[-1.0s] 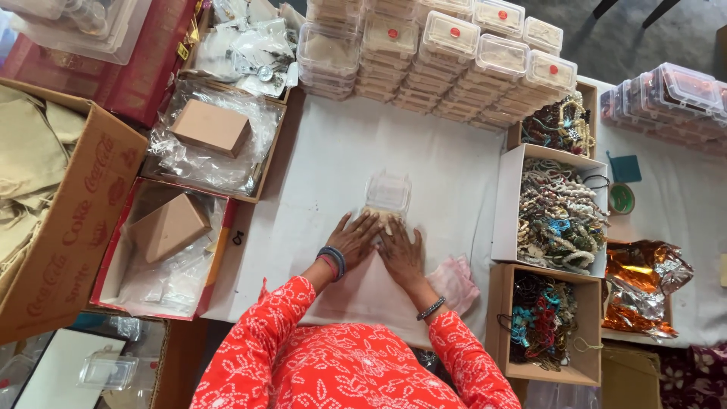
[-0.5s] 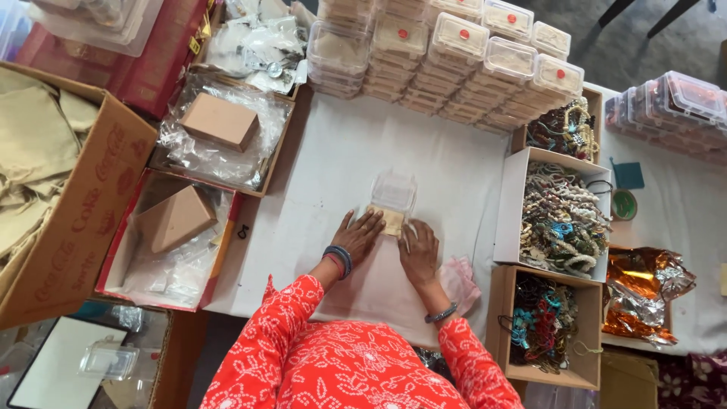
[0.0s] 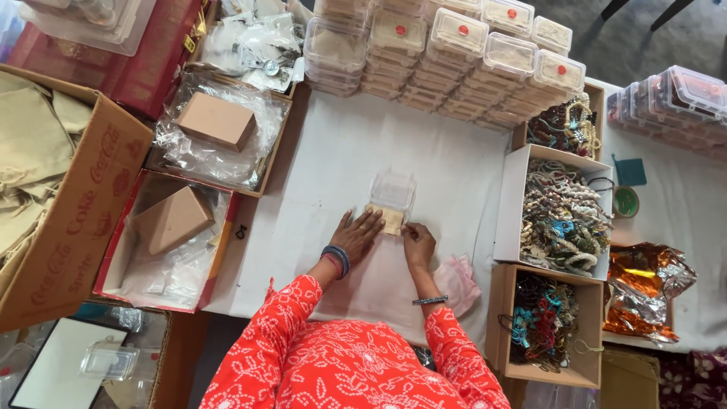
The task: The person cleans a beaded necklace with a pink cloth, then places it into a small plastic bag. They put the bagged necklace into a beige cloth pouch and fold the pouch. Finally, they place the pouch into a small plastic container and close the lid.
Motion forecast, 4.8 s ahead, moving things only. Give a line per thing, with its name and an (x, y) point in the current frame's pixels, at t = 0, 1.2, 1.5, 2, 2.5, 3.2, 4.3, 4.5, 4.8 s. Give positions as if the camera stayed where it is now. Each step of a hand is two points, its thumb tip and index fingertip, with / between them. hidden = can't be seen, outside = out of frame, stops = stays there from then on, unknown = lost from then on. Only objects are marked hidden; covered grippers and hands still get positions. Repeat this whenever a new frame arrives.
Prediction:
left hand: (370, 243)/(383, 219) (372, 240)/(378, 219) (367, 233)/(364, 225) (370, 234)/(374, 231) (362, 241)/(371, 230) (360, 233)/(354, 215) (365, 229)/(362, 228) (364, 227)/(362, 227) (361, 221)/(356, 219)
right hand: (403, 226)/(407, 223) (402, 225)/(405, 212) (401, 225)/(406, 213) (401, 226)/(406, 219) (409, 195)/(420, 184) (393, 233)/(394, 221) (387, 234)/(394, 219) stops

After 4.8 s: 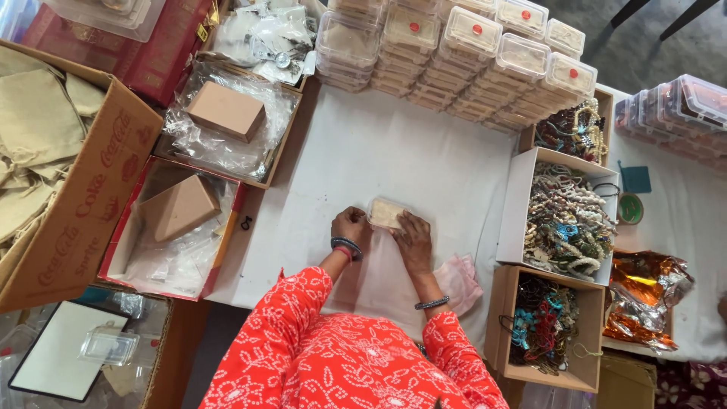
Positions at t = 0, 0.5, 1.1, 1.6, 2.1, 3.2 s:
right hand: (391, 231)/(399, 215) (389, 233)/(398, 215) (411, 230)/(417, 226) (408, 232)/(411, 224) (409, 231)/(418, 220) (407, 234)/(409, 228)

